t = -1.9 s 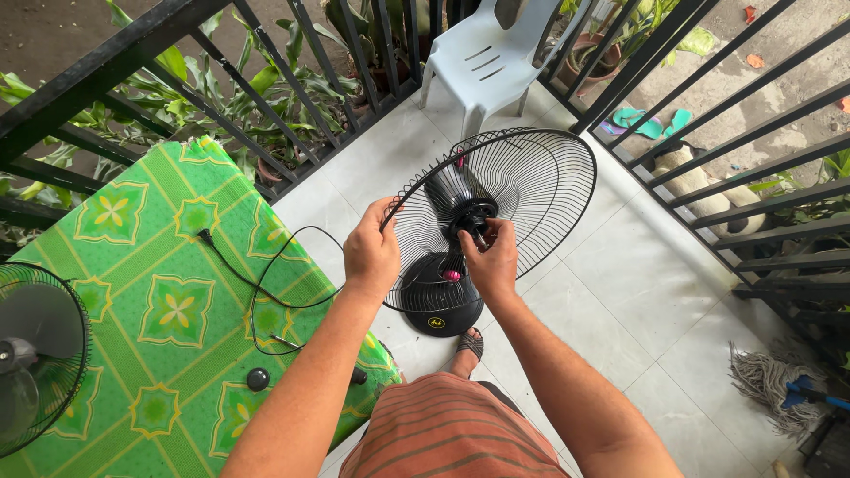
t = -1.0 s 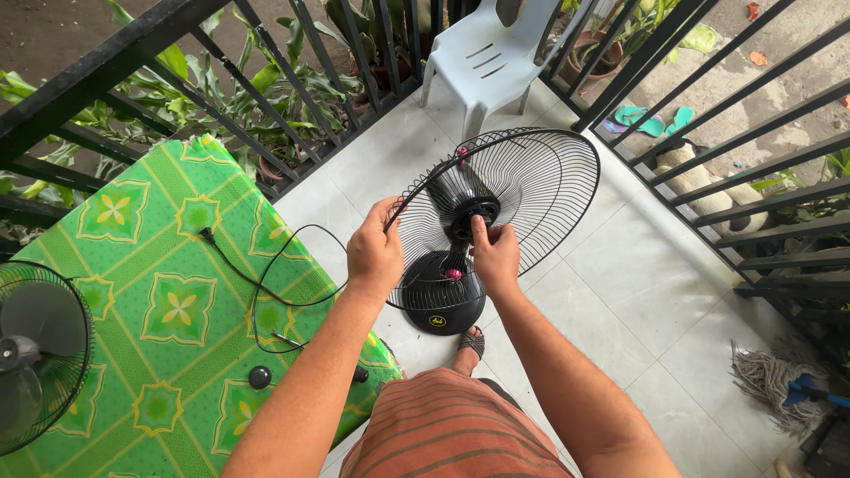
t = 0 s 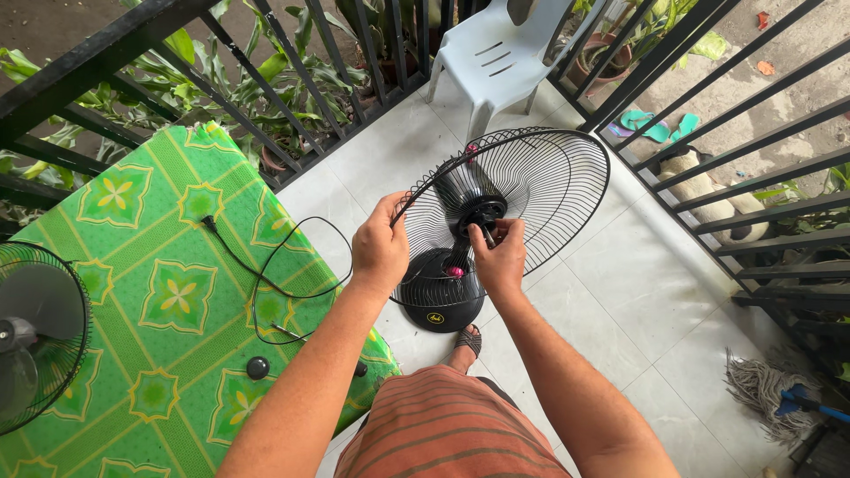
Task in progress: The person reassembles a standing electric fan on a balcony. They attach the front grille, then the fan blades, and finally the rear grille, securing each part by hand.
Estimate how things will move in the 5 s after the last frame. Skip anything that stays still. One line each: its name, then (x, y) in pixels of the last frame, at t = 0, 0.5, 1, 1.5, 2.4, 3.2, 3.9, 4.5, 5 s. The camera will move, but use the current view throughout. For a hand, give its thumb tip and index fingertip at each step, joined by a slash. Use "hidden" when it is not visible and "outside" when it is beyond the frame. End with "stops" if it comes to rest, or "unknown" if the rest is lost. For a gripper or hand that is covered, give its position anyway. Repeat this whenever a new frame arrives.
right hand: (472, 227)/(497, 225) (473, 236)/(494, 221) (472, 238)/(494, 220) (470, 232)/(494, 218) (467, 232)/(495, 217) (470, 232)/(495, 229) (462, 251)/(483, 252) (469, 256)/(482, 248) (471, 254)/(493, 218)

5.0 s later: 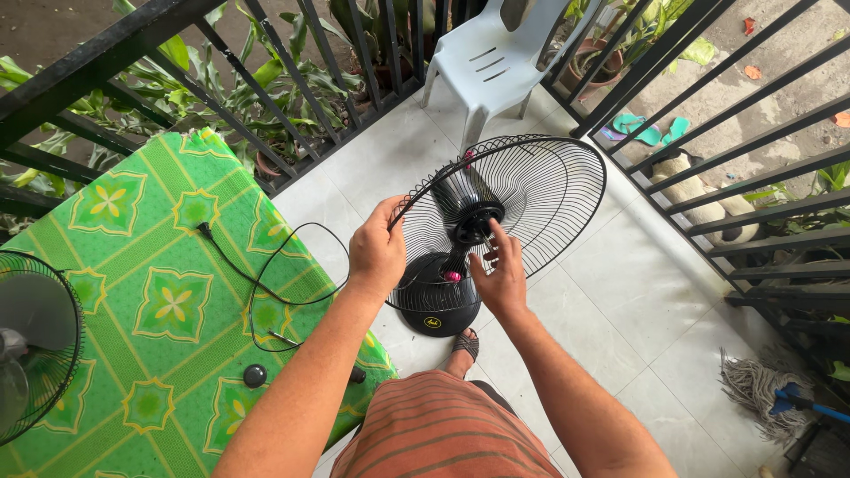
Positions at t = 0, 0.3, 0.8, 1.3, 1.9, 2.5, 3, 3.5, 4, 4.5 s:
right hand: (471, 258)/(492, 221) (472, 259)/(490, 242) (469, 241)/(490, 222) (467, 247)/(495, 221) (472, 246)/(492, 220) (472, 247)/(496, 220) (473, 245)/(497, 229) (469, 238)/(496, 229) stops

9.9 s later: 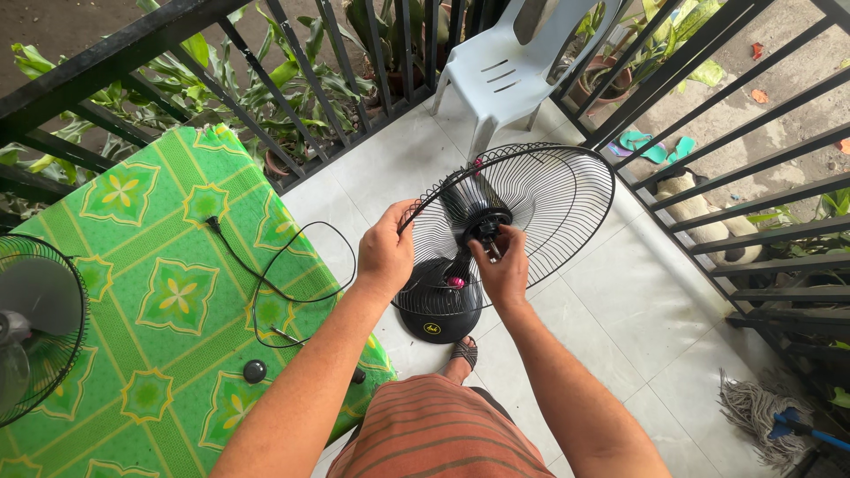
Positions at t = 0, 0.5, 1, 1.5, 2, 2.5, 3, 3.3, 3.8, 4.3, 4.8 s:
left hand: (412, 217)/(416, 204) (411, 218)/(414, 204) (409, 219)/(413, 204) (408, 215)/(412, 201) (408, 216)/(411, 202) (411, 225)/(399, 205) (339, 317)/(348, 309) (234, 375)/(252, 367) (51, 391)/(71, 379) (0, 358)/(44, 351) outside
right hand: (473, 242)/(500, 226) (475, 233)/(498, 229) (482, 226)/(496, 232) (483, 224)/(497, 233) (489, 219)/(495, 231) (497, 216)/(498, 228) (472, 272)/(467, 279) (359, 321)/(354, 332) (249, 369)/(257, 371) (301, 371)/(310, 373) (313, 373)/(325, 357)

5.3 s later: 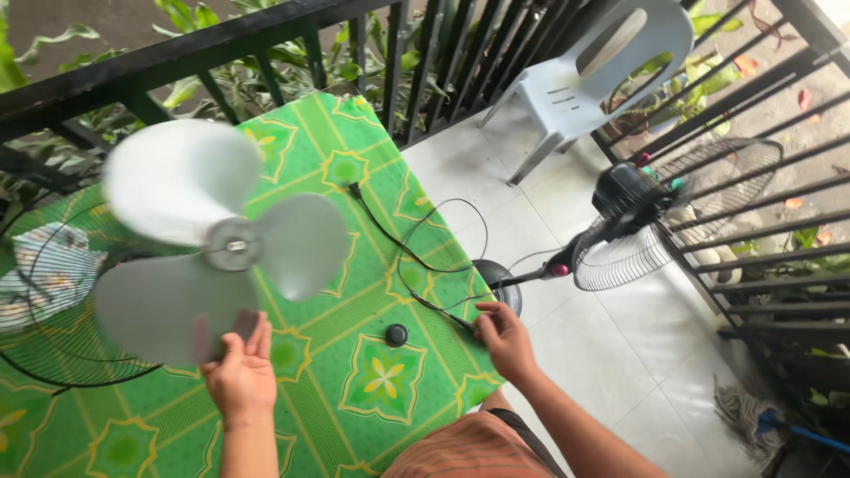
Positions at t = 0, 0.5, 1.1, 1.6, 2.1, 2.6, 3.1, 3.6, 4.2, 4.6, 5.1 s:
gray three-blade fan propeller: (234, 244) (513, 291) (652, 318) (679, 289) (671, 279) (662, 281) (672, 286) (672, 278) (660, 265) (665, 260) (682, 254)
left hand: (231, 333)/(205, 315) (429, 328)/(432, 299) (648, 330)/(638, 311) (664, 308)/(643, 280) (629, 301)/(628, 281) (636, 250)/(636, 254) (641, 240)/(647, 249) (642, 240)/(645, 250) (627, 233)/(632, 251) (637, 287)/(633, 274) (688, 262)/(682, 243)
right hand: (480, 318)/(477, 308) (549, 329)/(574, 299) (634, 344)/(680, 300) (652, 299)/(680, 283) (654, 288)/(674, 279) (662, 288)/(669, 273) (677, 298)/(689, 278) (669, 291)/(685, 270) (659, 276)/(673, 259) (660, 270)/(668, 260) (660, 274)/(664, 263)

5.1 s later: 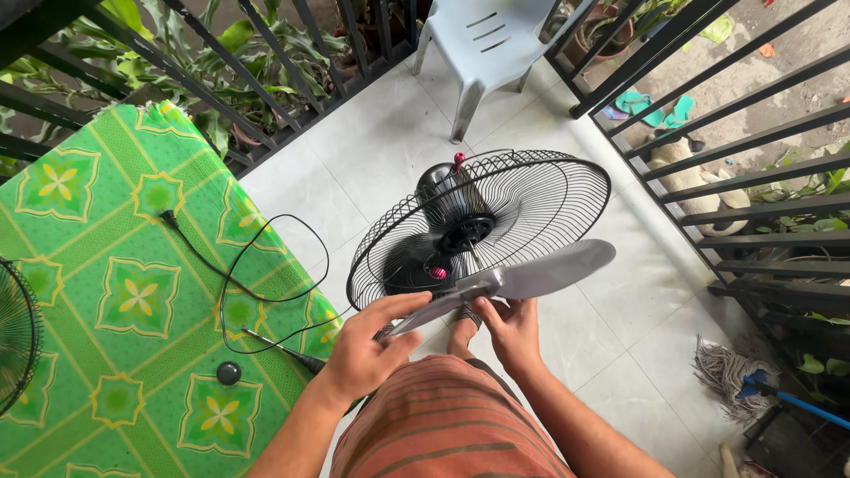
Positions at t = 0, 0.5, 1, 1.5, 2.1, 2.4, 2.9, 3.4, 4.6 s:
black wire rear fan grille: (478, 231) (494, 221) (500, 226) (514, 238) (509, 231) (502, 217) (496, 222) (486, 229) (436, 239)
gray three-blade fan propeller: (483, 285) (489, 275) (490, 278) (503, 294) (503, 291) (491, 262) (483, 257) (484, 254) (451, 268)
left hand: (415, 331)/(421, 300) (423, 230)/(421, 182) (425, 244)/(433, 188) (424, 263)/(437, 202) (445, 258)/(440, 198) (439, 249)/(435, 193) (444, 239)/(436, 191) (432, 226)/(420, 179) (239, 369)/(218, 358)
right hand: (480, 300)/(502, 278) (487, 307)/(500, 282) (494, 312)/(501, 293) (493, 325)/(496, 316) (513, 317)/(507, 316) (498, 294)/(515, 287) (482, 267)/(499, 265) (475, 274)/(502, 263) (316, 378)/(317, 368)

